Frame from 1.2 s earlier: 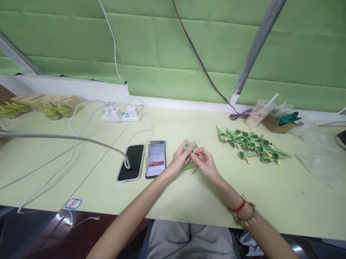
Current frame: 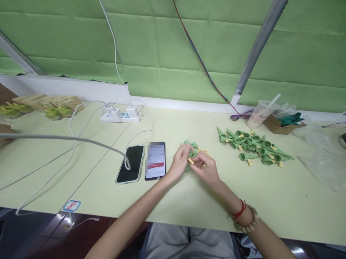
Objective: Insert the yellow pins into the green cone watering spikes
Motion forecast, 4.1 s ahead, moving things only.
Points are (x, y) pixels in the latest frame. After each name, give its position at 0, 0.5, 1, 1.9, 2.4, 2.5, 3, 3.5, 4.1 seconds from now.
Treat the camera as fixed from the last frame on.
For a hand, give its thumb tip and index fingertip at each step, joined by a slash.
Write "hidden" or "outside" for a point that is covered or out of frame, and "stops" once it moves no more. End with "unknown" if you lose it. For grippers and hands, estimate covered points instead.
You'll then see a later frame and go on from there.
right hand: (190, 162)/(193, 165) (187, 161)/(188, 167) (192, 163)/(193, 169) (188, 163)/(198, 164) (189, 156)/(188, 158) (188, 156)/(186, 160) (189, 159)/(189, 164) (191, 163)/(192, 166) (189, 160)/(192, 162)

